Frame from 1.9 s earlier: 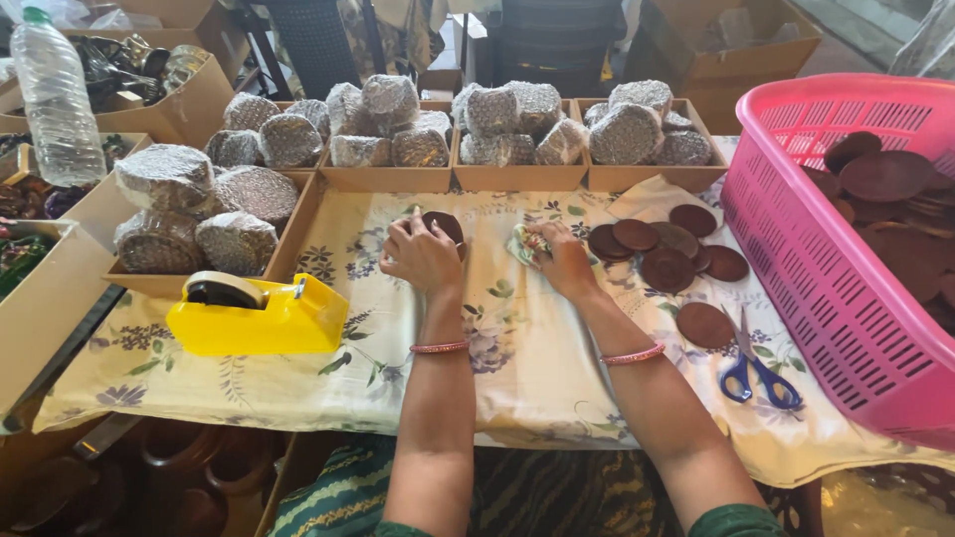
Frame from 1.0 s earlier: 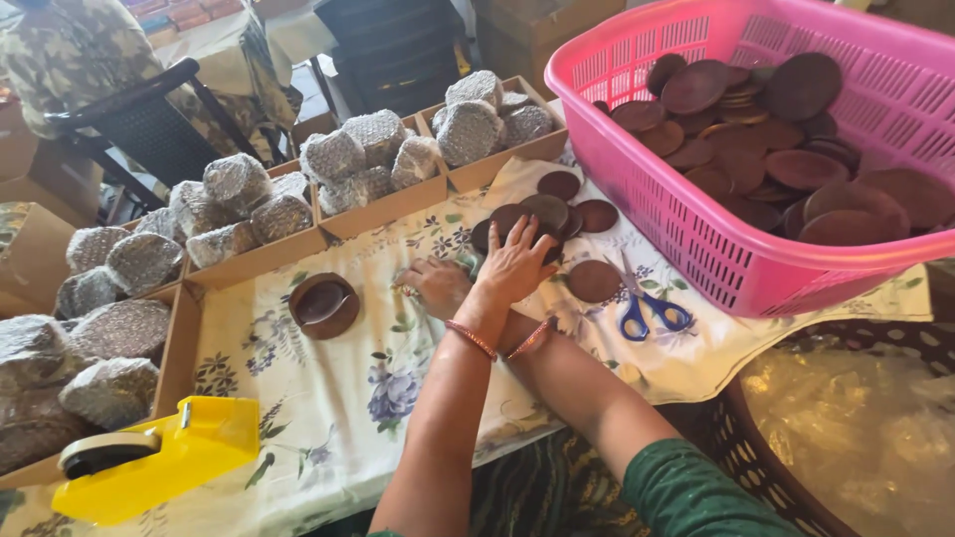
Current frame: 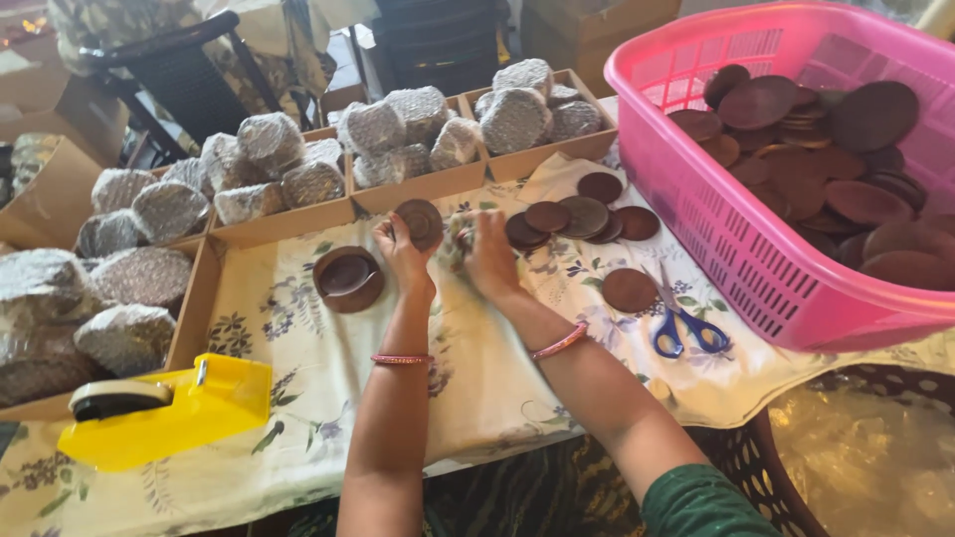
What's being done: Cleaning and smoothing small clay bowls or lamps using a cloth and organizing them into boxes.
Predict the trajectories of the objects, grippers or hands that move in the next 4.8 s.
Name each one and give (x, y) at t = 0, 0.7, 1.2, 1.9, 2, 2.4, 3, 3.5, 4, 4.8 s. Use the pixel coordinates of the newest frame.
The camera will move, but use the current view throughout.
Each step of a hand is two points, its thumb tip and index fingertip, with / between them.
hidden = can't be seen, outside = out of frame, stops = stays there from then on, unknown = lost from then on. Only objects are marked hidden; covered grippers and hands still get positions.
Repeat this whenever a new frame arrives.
floral wiping cloth: (461, 239) (415, 231) (425, 231) (430, 240) (434, 243) (428, 230) (429, 229) (429, 234) (420, 227) (414, 228)
brown round disc: (418, 224) (410, 243) (408, 244) (419, 232) (421, 234) (427, 249) (418, 243) stops
left hand: (391, 215)/(397, 219) (383, 223)/(427, 214) (377, 224)/(425, 213) (390, 224)/(415, 224) (401, 228)/(411, 221) (407, 228)/(430, 224) (396, 226)/(433, 219) (393, 233)/(407, 223) (397, 226)/(420, 218) (389, 228)/(414, 227)
right hand: (464, 244)/(460, 223) (438, 268)/(407, 250) (430, 271)/(400, 245) (430, 277)/(416, 265) (434, 271)/(424, 258) (436, 261)/(421, 249) (431, 264)/(416, 257) (436, 272)/(420, 266) (431, 267)/(410, 254) (423, 257)/(408, 242)

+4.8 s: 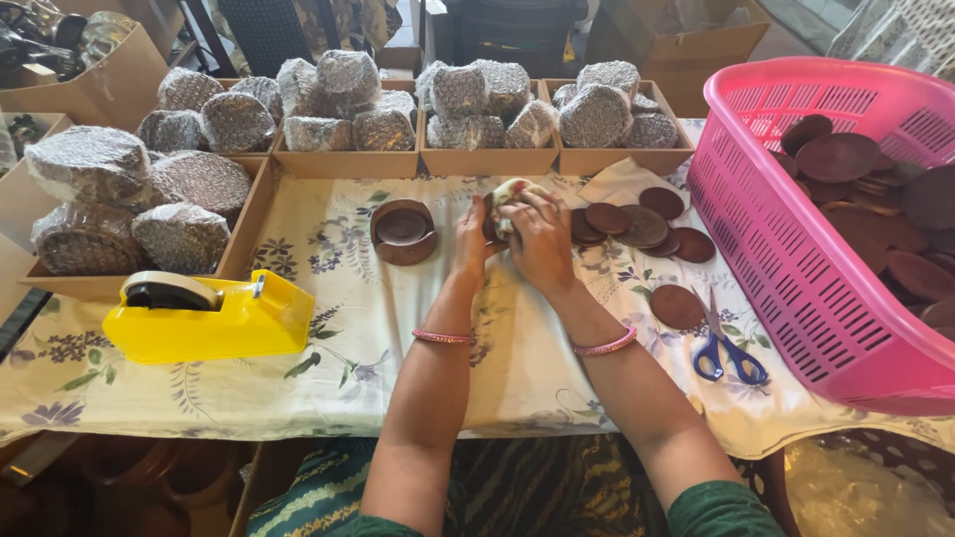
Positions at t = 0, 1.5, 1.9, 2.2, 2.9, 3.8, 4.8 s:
floral wiping cloth: (509, 200) (507, 209) (516, 207) (508, 212) (504, 220) (506, 217) (496, 218)
left hand: (474, 195)/(493, 200) (463, 198)/(477, 192) (470, 195)/(489, 197) (465, 196)/(487, 197) (458, 195)/(476, 194) stops
right hand: (509, 229)/(500, 212) (499, 262)/(489, 247) (506, 235)/(504, 217) (495, 260)/(489, 240) (497, 254)/(491, 234) (507, 248)/(492, 235) (499, 253)/(482, 236)

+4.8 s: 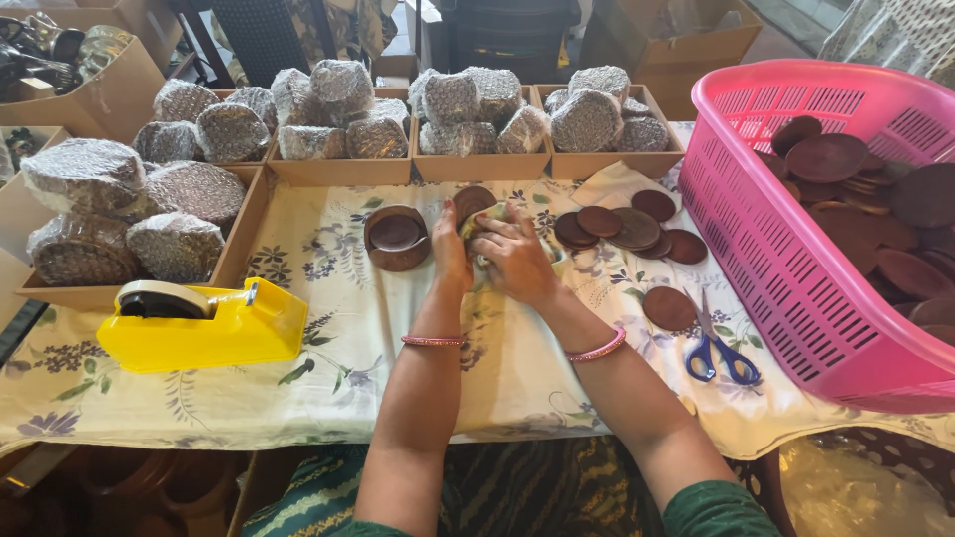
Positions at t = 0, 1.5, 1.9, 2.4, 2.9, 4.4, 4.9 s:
floral wiping cloth: (488, 224) (502, 203) (494, 230) (500, 204) (501, 214) (490, 225) (504, 215)
left hand: (446, 201)/(468, 198) (466, 200)/(490, 210) (455, 201)/(479, 202) (463, 202)/(486, 207) (466, 204)/(486, 207) (450, 201)/(468, 198) (454, 200)/(475, 199)
right hand: (492, 258)/(474, 242) (493, 246)/(486, 222) (491, 261)/(482, 241) (490, 251)/(483, 221) (496, 247)/(491, 222) (489, 261)/(480, 242) (500, 245)/(496, 220)

